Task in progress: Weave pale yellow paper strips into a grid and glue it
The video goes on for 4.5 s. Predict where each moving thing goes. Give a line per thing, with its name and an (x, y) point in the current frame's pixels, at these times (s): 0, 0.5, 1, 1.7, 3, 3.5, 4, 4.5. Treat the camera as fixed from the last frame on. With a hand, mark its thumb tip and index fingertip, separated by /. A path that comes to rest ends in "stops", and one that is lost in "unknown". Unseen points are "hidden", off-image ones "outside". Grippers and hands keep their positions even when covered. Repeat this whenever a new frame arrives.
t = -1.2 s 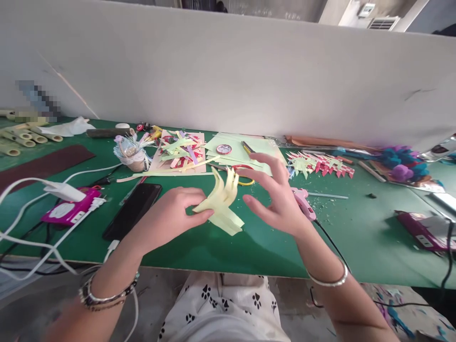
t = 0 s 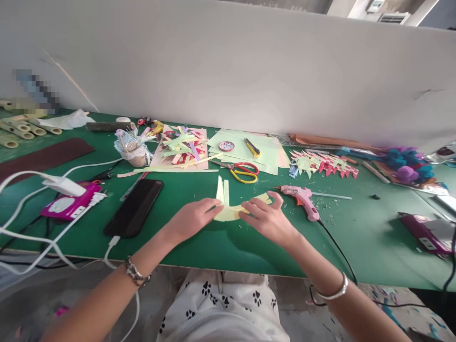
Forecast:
left hand: (215, 213)/(223, 210) (219, 232)/(224, 219) (217, 229)/(221, 223) (218, 225)/(219, 223) (231, 232)/(221, 230) (235, 220)/(225, 226) (216, 215)/(215, 221) (215, 214)/(219, 224)
right hand: (250, 211)/(243, 219) (221, 234)/(223, 220) (222, 227)/(222, 218) (223, 224)/(223, 221) (259, 214)/(253, 216) (241, 213)/(229, 214) (300, 206)/(304, 202) (302, 212)/(304, 206)

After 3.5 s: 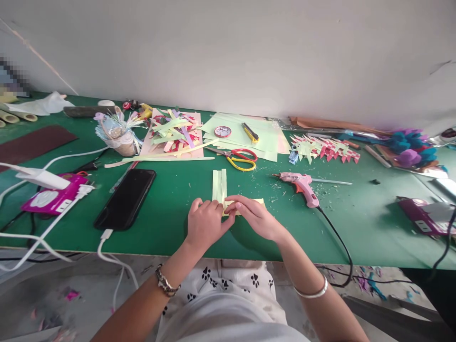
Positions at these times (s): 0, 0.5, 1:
left hand: (232, 210)/(222, 215) (212, 205)/(211, 211) (211, 204)/(215, 214)
right hand: (238, 203)/(225, 204) (298, 193)/(302, 189) (300, 200)/(303, 193)

